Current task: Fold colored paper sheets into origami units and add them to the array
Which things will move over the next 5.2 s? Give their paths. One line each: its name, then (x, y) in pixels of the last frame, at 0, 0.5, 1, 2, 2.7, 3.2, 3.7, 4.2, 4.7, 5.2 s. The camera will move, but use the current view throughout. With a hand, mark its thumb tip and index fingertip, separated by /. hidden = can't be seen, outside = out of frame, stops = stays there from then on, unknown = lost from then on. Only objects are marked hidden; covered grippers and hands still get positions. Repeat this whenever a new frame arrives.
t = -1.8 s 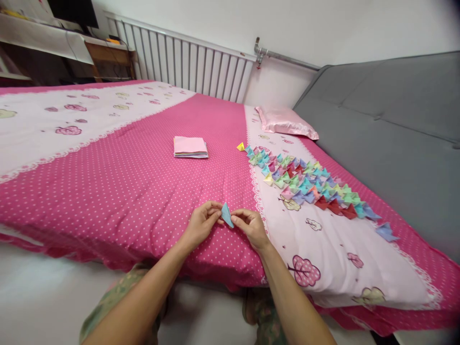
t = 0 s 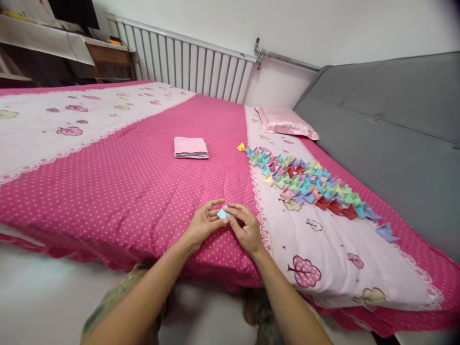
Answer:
light blue origami unit: (223, 214) (227, 221) (233, 219) (234, 219) (228, 215) stops
left hand: (229, 220)/(225, 202) (236, 224)/(231, 206) (235, 224)/(231, 230) (236, 224)/(231, 229) (230, 219)/(229, 210) (227, 217)/(229, 213) (229, 219)/(231, 216) (228, 220)/(233, 219) (226, 218)/(229, 215) (219, 216)/(224, 208)
right hand: (231, 217)/(224, 209) (231, 216)/(230, 217) (236, 213)/(237, 215) (243, 207)/(237, 214) (235, 215)/(234, 213) (233, 216)/(230, 214) (234, 216)/(230, 216) (234, 217)/(230, 216) (237, 217)/(231, 213) (239, 216)/(234, 213)

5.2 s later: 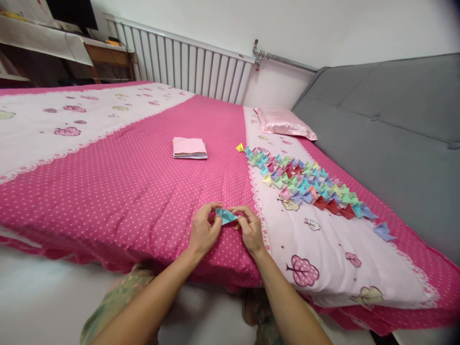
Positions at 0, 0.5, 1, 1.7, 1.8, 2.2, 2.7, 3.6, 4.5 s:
left hand: (217, 216)/(222, 208) (220, 218)/(226, 214) (220, 219)/(225, 211) (223, 221)/(223, 206) (224, 220)/(222, 205) (224, 213)/(226, 201) (225, 211)/(228, 204) (228, 213)/(229, 207) (228, 217)/(226, 205)
right hand: (238, 216)/(232, 213) (236, 219)/(228, 218) (228, 222)/(223, 220) (228, 220)/(225, 219) (230, 219)/(226, 217) (228, 218)/(224, 214) (229, 223)/(226, 212) (232, 218)/(228, 215) (233, 217)/(225, 220)

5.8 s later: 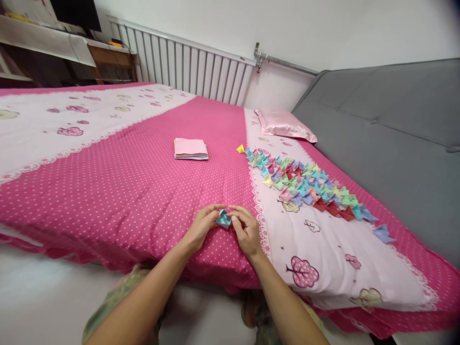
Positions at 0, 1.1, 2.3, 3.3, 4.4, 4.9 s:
light blue origami unit: (224, 219) (225, 220) (226, 222) (224, 225) (219, 222) (231, 179)
left hand: (222, 215)/(227, 207) (226, 218)/(229, 207) (231, 216)/(232, 209) (224, 214)/(227, 209) (222, 211)/(226, 207) (244, 183)/(239, 168)
right hand: (235, 217)/(226, 216) (231, 223)/(225, 213) (228, 221)/(233, 212) (235, 216)/(236, 209) (226, 217)/(225, 216) (241, 173)/(242, 176)

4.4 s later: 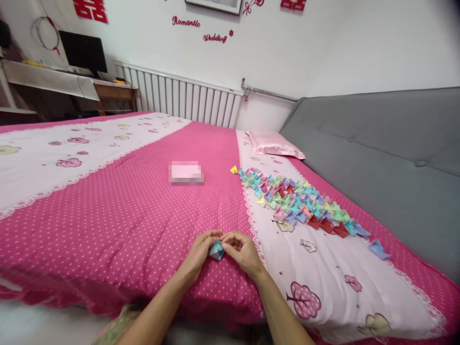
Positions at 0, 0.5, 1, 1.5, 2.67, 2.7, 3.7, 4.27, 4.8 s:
light blue origami unit: (216, 250) (227, 204) (229, 171) (223, 177) (222, 177) (222, 177) (223, 176) (234, 170) (232, 172)
left hand: (219, 237)/(223, 233) (239, 209)/(233, 194) (225, 164)/(235, 169) (220, 169)/(232, 175) (226, 178)/(230, 176) (226, 178)/(230, 176) (215, 170)/(226, 176) (205, 169)/(213, 177) (202, 168)/(211, 176)
right hand: (223, 245)/(222, 244) (235, 199)/(236, 201) (237, 170)/(234, 166) (227, 185)/(225, 181) (228, 184)/(226, 183) (227, 184)/(226, 183) (229, 183)/(227, 183) (239, 173)/(237, 174) (237, 174)/(235, 174)

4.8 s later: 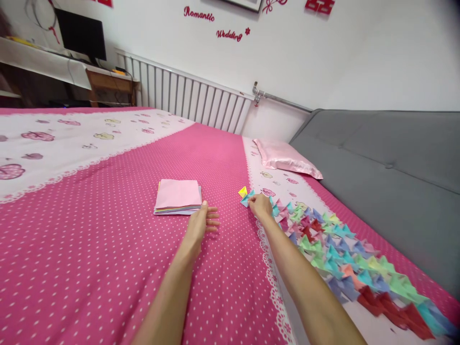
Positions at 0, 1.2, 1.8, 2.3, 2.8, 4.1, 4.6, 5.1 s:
pink paper sheet: (178, 193) (178, 193) (178, 193) (178, 193) (178, 194) (239, 245) (235, 237) (234, 242)
right hand: (251, 202)/(249, 201) (187, 208)/(186, 195) (191, 209)/(188, 199) (193, 209)/(188, 199) (193, 208)/(189, 199) (258, 243)/(254, 227) (240, 246)/(240, 228) (238, 237)/(244, 224)

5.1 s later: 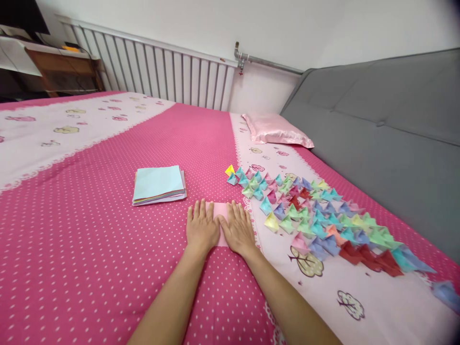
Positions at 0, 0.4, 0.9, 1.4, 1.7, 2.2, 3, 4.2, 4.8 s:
pink paper sheet: (220, 222) (223, 223) (221, 221) (221, 222) (219, 223) (219, 222) (220, 222) (225, 223) (225, 214)
left hand: (216, 216)/(211, 203) (207, 208)/(201, 196) (220, 225)/(220, 209) (219, 218)/(216, 205) (217, 217)/(209, 203) (202, 209)/(196, 200) (215, 223)/(211, 208) (214, 219)/(206, 198) (217, 220)/(217, 206)
right hand: (221, 217)/(229, 204) (236, 209)/(240, 190) (217, 221)/(218, 206) (221, 218)/(224, 205) (222, 217)/(229, 204) (237, 214)/(236, 200) (217, 223)/(219, 207) (243, 221)/(242, 201) (244, 221)/(237, 204)

